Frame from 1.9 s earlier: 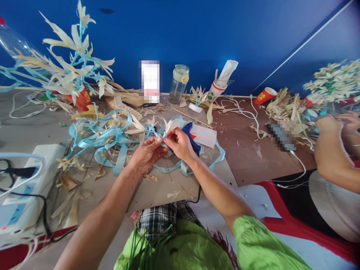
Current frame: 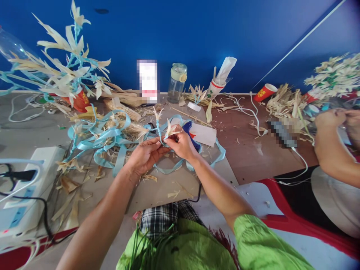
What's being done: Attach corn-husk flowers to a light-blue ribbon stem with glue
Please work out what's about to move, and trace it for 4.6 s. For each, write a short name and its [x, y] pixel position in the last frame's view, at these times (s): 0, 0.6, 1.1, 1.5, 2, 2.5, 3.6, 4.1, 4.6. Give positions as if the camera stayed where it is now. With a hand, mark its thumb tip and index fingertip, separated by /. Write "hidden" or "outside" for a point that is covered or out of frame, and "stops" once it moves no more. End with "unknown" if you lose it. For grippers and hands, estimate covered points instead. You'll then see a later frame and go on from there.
corn-husk flower sprig with blue stem: [161, 131] [160, 134] [160, 132] [158, 130] [154, 132] [153, 132] [154, 133] [155, 135] [160, 136]
left hand: [163, 143]/[168, 140] [164, 141]/[163, 142] [166, 141]/[166, 139] [165, 143]/[167, 141] [165, 145]/[160, 143] [163, 146]/[159, 140] [166, 144]/[162, 146] [167, 149]/[166, 154] [169, 154]/[165, 159]
right hand: [165, 139]/[168, 140] [164, 140]/[165, 140] [163, 142]/[165, 142] [162, 142]/[166, 143] [158, 144]/[163, 144] [160, 145]/[163, 141] [161, 144]/[163, 143] [165, 152]/[165, 151] [168, 155]/[170, 158]

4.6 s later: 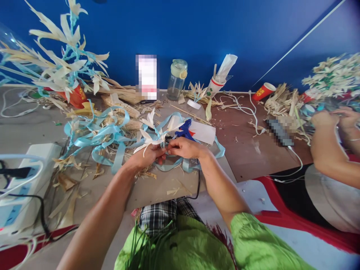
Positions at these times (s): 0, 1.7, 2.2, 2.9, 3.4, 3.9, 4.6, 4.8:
corn-husk flower sprig with blue stem: [159, 133] [164, 126] [166, 126] [165, 129] [166, 129] [164, 125] stops
left hand: [169, 152]/[164, 156] [163, 140]/[160, 140] [163, 139]/[161, 135] [160, 138]/[154, 143] [162, 140]/[162, 139] [162, 138]/[158, 138] [162, 138]/[161, 137] [160, 134]/[157, 136]
right hand: [168, 153]/[169, 155] [162, 144]/[163, 149] [162, 142]/[166, 148] [162, 141]/[164, 148] [162, 144]/[161, 149] [162, 140]/[162, 146] [161, 137]/[161, 143] [162, 137]/[161, 141]

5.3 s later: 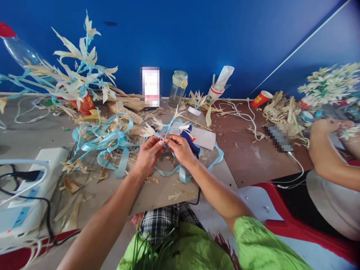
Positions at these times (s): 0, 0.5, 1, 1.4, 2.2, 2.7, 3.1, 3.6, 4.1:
corn-husk flower sprig with blue stem: [168, 131] [168, 135] [164, 136] [169, 135] [175, 138] [183, 145] [178, 137] [182, 138] [167, 130]
long light-blue ribbon: [178, 168] [179, 168] [179, 168] [179, 168] [198, 149] [168, 139] [191, 115] [198, 112] [183, 163]
left hand: [165, 142]/[164, 137] [166, 143]/[164, 141] [160, 142]/[159, 150] [162, 146]/[161, 151] [161, 146]/[161, 152] [166, 155]/[167, 160] [169, 150]/[165, 155] [166, 148]/[165, 152] [159, 142]/[158, 147]

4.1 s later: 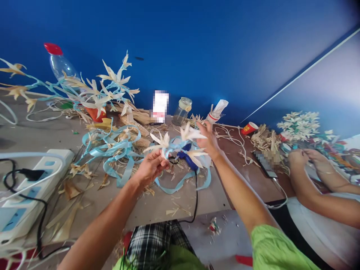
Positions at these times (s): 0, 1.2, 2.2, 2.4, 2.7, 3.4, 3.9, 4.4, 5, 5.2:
corn-husk flower sprig with blue stem: [175, 146] [172, 142] [176, 145] [169, 140] [161, 142] [157, 142] [171, 145] [172, 147] [173, 147] [177, 147]
long light-blue ribbon: [187, 176] [179, 185] [180, 186] [179, 186] [174, 181] [175, 184] stops
left hand: [168, 155]/[166, 160] [164, 151]/[163, 151] [170, 155]/[167, 152] [168, 154]/[165, 149] [162, 151]/[158, 152] [164, 152]/[160, 154] [171, 155]/[168, 158] [167, 158]/[167, 160] [165, 157]/[166, 158] [166, 156]/[165, 156]
right hand: [198, 138]/[196, 127] [164, 152]/[164, 155] [165, 148]/[166, 155] [166, 152]/[166, 157] [165, 155]/[163, 157] [165, 158]/[164, 162] [166, 151]/[166, 153] [166, 151]/[166, 151] [167, 150]/[169, 155] [170, 151]/[172, 152]

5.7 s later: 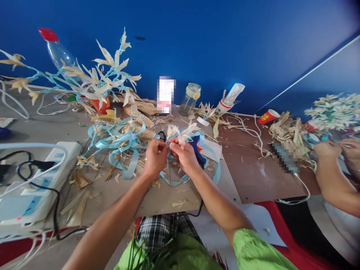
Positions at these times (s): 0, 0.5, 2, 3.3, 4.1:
corn-husk flower sprig with blue stem: [178, 136] [182, 137] [183, 142] [179, 138] [178, 139]
left hand: [166, 146]/[164, 148] [173, 149]/[168, 149] [178, 152]/[177, 148] [177, 153]/[176, 148] [179, 155]/[178, 150]
right hand: [170, 143]/[170, 146] [178, 140]/[182, 147] [181, 144]/[180, 143] [180, 144]/[183, 129] [175, 142]/[177, 147]

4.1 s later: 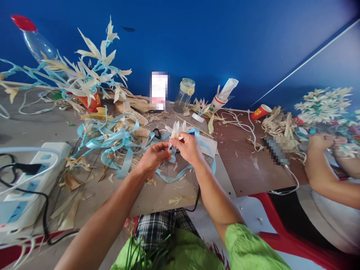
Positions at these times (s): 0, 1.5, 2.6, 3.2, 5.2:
corn-husk flower sprig with blue stem: [173, 136] [164, 130] [154, 125] [154, 127] [133, 124]
long light-blue ribbon: [179, 176] [179, 177] [183, 175] [179, 178] [210, 152]
blue hot glue gun: [192, 137] [192, 137] [192, 137] [187, 143] outside
left hand: [174, 152]/[173, 147] [159, 140]/[156, 141] [149, 133]/[144, 135] [149, 135]/[147, 136] [133, 129]/[131, 133]
right hand: [170, 139]/[172, 144] [188, 132]/[183, 131] [202, 137]/[204, 148] [188, 147]/[192, 147] outside/[356, 124]

